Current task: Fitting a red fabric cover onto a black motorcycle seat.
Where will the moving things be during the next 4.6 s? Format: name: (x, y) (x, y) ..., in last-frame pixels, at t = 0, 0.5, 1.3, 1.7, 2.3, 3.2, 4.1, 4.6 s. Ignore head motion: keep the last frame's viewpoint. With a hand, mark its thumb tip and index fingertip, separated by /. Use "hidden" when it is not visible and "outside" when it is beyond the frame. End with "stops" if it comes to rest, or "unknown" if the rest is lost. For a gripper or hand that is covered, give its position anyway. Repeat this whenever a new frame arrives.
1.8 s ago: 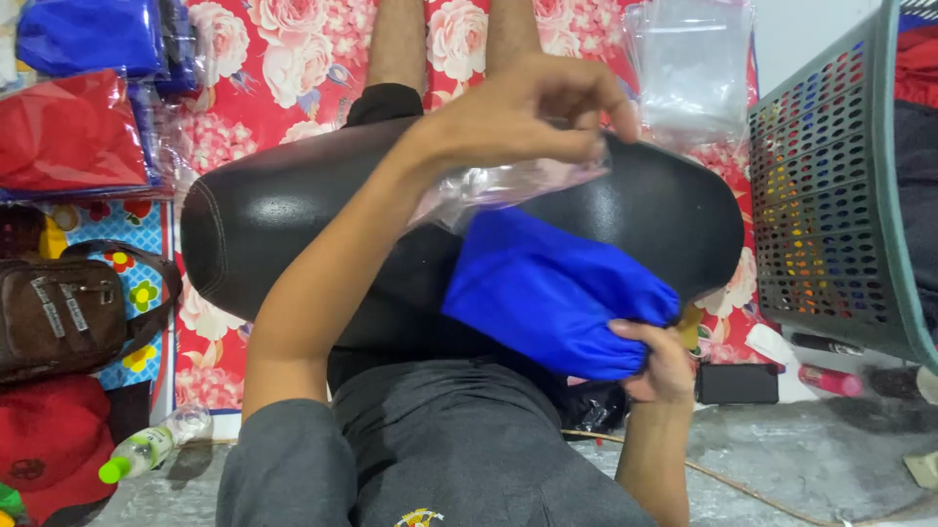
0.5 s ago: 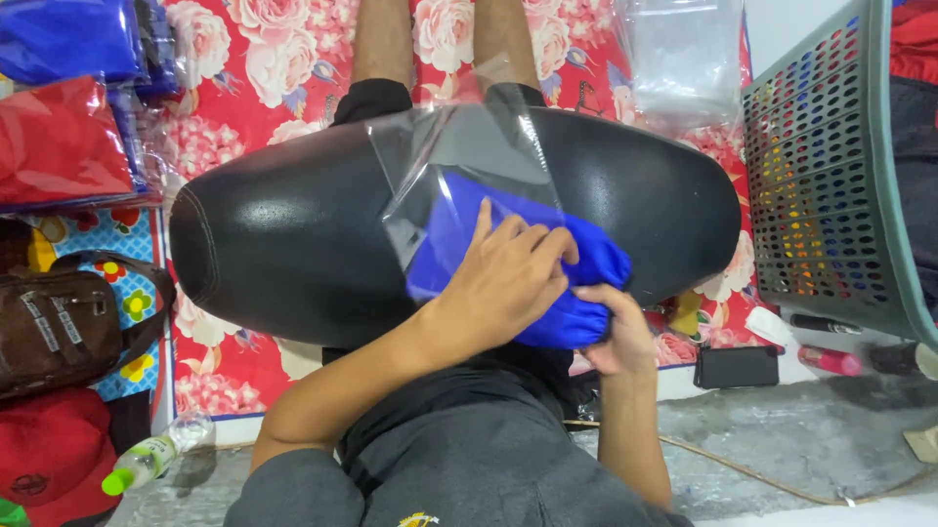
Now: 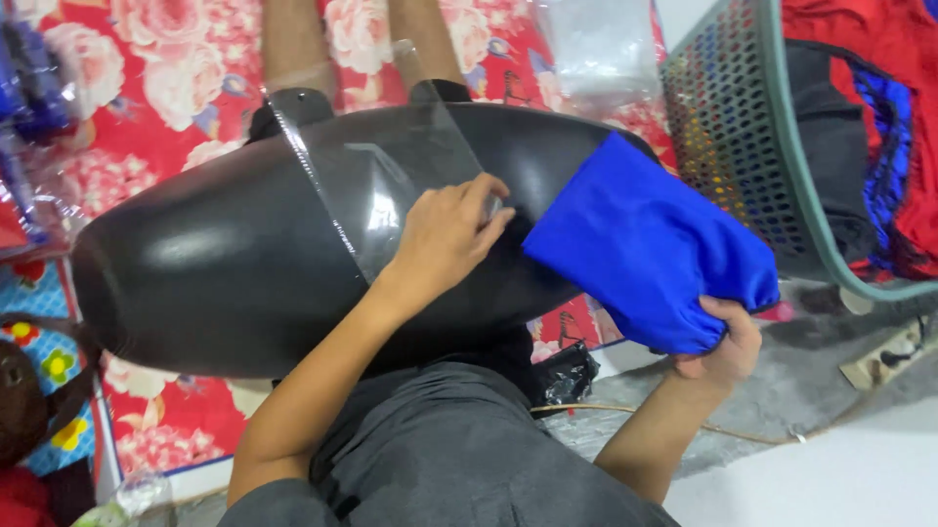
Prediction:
folded blue fabric cover: (648, 243) (540, 246) (512, 249) (522, 248) (617, 226) (621, 250) (512, 275) (502, 273)
clear plastic bag: (384, 168) (399, 179) (394, 172) (393, 167) (416, 171) (380, 130) (363, 143) (363, 150)
left hand: (502, 211)/(498, 195) (482, 223)/(483, 187) (430, 190)/(456, 211) (425, 180)/(451, 175) (445, 276)/(440, 231) (324, 93)/(329, 98) (380, 185)/(389, 173) (393, 203)/(406, 192)
right hand: (710, 306)/(719, 269) (610, 281)/(614, 238) (584, 245)/(584, 230) (594, 252)/(600, 236) (688, 257)/(695, 241) (701, 280)/(696, 256) (588, 274)/(590, 255) (574, 269)/(577, 250)

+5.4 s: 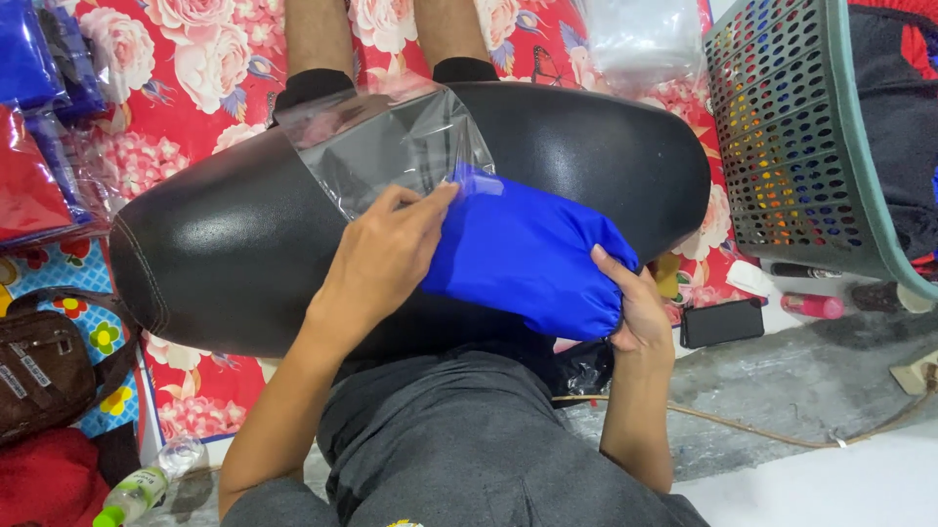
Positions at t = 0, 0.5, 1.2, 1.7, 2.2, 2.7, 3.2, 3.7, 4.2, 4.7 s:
folded blue fabric cover: (525, 256) (519, 264) (524, 233) (524, 227) (514, 225) (492, 229) (505, 247) (487, 243) (485, 248) (462, 266)
clear plastic bag: (388, 143) (395, 151) (401, 156) (397, 158) (392, 157) (371, 168) (367, 180) (328, 190) (336, 199) (316, 208)
left hand: (437, 213)/(455, 189) (443, 210)/(465, 186) (406, 236)/(409, 227) (399, 232)/(407, 225) (420, 242)/(422, 249) (440, 256)/(440, 268) (454, 297)/(441, 301) (450, 289)/(439, 287) (483, 334)/(476, 314) (453, 283)/(450, 276)
right hand: (597, 254)/(603, 240) (583, 257)/(588, 236) (595, 246)/(600, 235) (598, 251)/(599, 241) (584, 246)/(589, 240) (563, 250)/(568, 232) (579, 282)/(567, 264) (547, 253)/(556, 230) (550, 258)/(559, 239) (525, 274)/(532, 254)

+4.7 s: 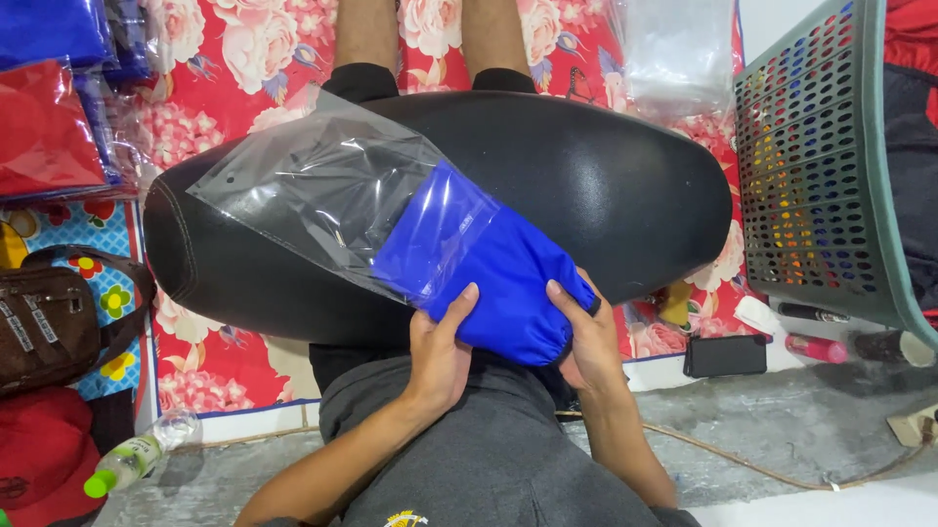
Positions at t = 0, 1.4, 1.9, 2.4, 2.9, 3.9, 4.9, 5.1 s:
folded blue fabric cover: (484, 266) (455, 272) (463, 271) (466, 257) (468, 251) (464, 238) (464, 249) (468, 248)
clear plastic bag: (349, 193) (326, 204) (347, 177) (348, 171) (361, 188) (377, 179) (370, 172) (368, 172)
left hand: (476, 283)/(472, 275) (422, 286)/(423, 278) (389, 274)/(363, 169) (386, 226)/(400, 181) (430, 268)/(445, 218) (458, 282)/(476, 235) (419, 229)/(392, 160) (422, 222)/(392, 166)
right hand: (544, 281)/(552, 262) (524, 298)/(522, 294) (530, 296)/(525, 274) (528, 284)/(533, 265) (526, 282)/(533, 266) (516, 281)/(524, 266) stops

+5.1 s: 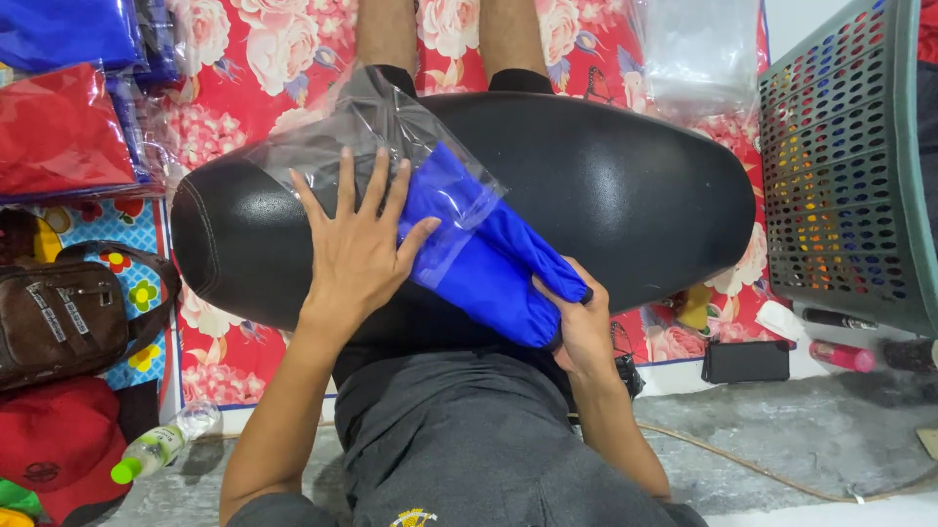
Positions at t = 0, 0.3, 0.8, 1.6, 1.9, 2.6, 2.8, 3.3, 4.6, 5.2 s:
folded blue fabric cover: (481, 246) (485, 247) (490, 241) (496, 219) (497, 220) (497, 233) (500, 235) (488, 229) (480, 217) (504, 214)
clear plastic bag: (384, 168) (386, 159) (397, 156) (421, 146) (423, 148) (405, 172) (401, 170) (399, 167) (398, 163) (438, 156)
left hand: (436, 219)/(407, 163) (490, 294)/(472, 184) (509, 330)/(513, 215) (432, 237)/(425, 199) (429, 223)/(431, 204) (442, 231)/(428, 214) (444, 247)/(438, 217) (413, 258)/(419, 247) (490, 224)/(516, 176) (540, 242)/(576, 202)
right hand: (535, 276)/(539, 259) (537, 275)/(541, 259) (539, 270)/(546, 253) (541, 266)/(556, 247) (547, 273)/(556, 255) (542, 289)/(550, 268) (543, 281)/(555, 260) (539, 276)/(552, 256) (522, 260)/(535, 238) (549, 265)/(561, 242)

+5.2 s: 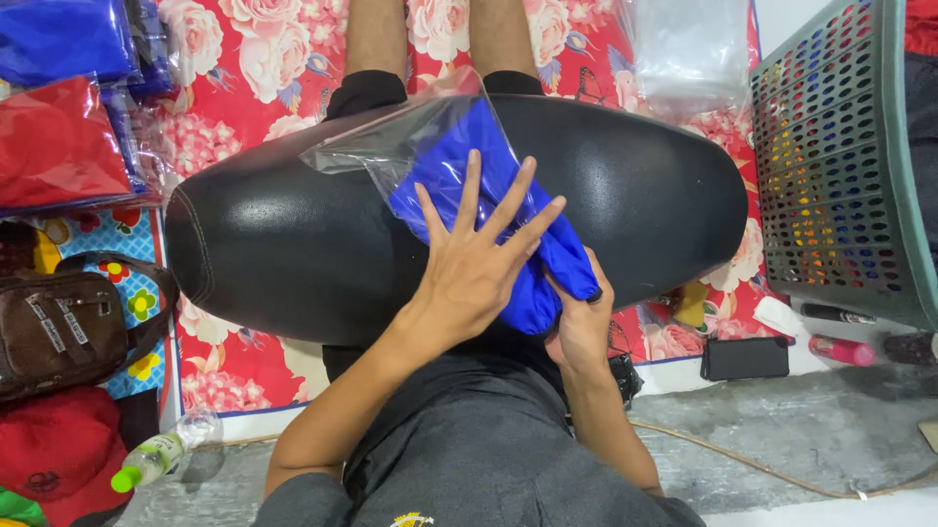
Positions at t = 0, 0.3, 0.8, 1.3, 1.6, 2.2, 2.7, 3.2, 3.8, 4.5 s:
folded blue fabric cover: (495, 214) (523, 217) (515, 236) (510, 228) (487, 219) (484, 220) (495, 224) (503, 226) (516, 227) (502, 225)
clear plastic bag: (425, 158) (443, 154) (438, 149) (441, 162) (408, 154) (408, 155) (419, 148) (421, 143) (438, 134) (427, 148)
left hand: (530, 240)/(564, 199) (566, 271)/(608, 223) (518, 248)/(526, 206) (457, 265)/(462, 271) (462, 274)/(470, 288) (447, 263)/(383, 226) (475, 230)/(446, 201) (455, 194)/(412, 172) (481, 209)/(439, 175) (444, 210)/(419, 205)
right hand: (541, 264)/(553, 240) (584, 281)/(593, 249) (560, 279)/(575, 259) (556, 278)/(574, 261) (536, 268)/(554, 252) (540, 273)/(552, 255) (550, 288)/(553, 275) (560, 294)/(558, 288) (566, 290)/(565, 275) (556, 291)/(557, 272)

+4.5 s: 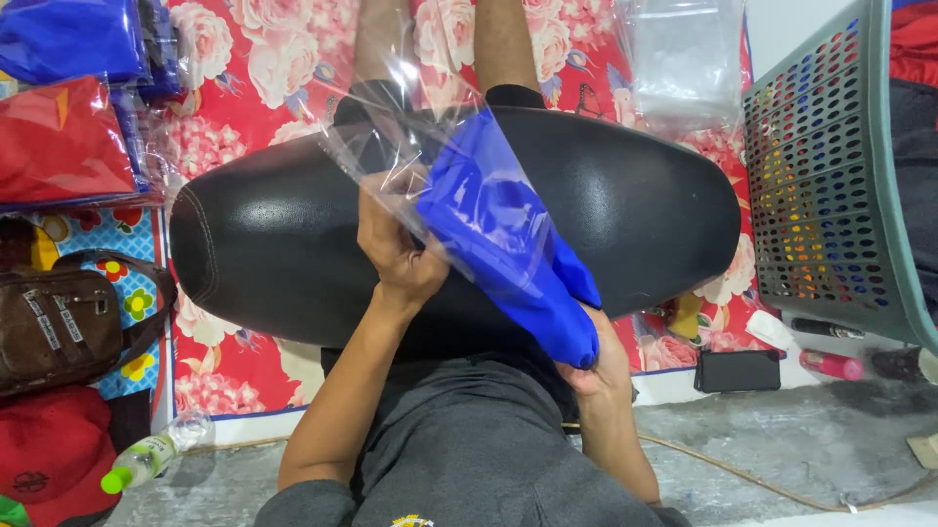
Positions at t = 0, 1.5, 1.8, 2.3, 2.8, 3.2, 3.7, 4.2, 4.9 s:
left hand: (452, 218)/(427, 213) (457, 195)/(448, 189) (445, 190)/(442, 188) (454, 186)/(435, 174) (458, 182)/(444, 169) (464, 182)/(454, 168) (470, 199)/(464, 183) (486, 210)/(484, 192) (509, 228)/(512, 208)
right hand: (558, 300)/(559, 281) (556, 293)/(572, 273) (551, 294)/(566, 270) (553, 291)/(562, 271) (555, 284)/(561, 278) (551, 290)/(560, 275) (561, 295)/(575, 270) (561, 296)/(567, 284) (565, 290)/(570, 284)

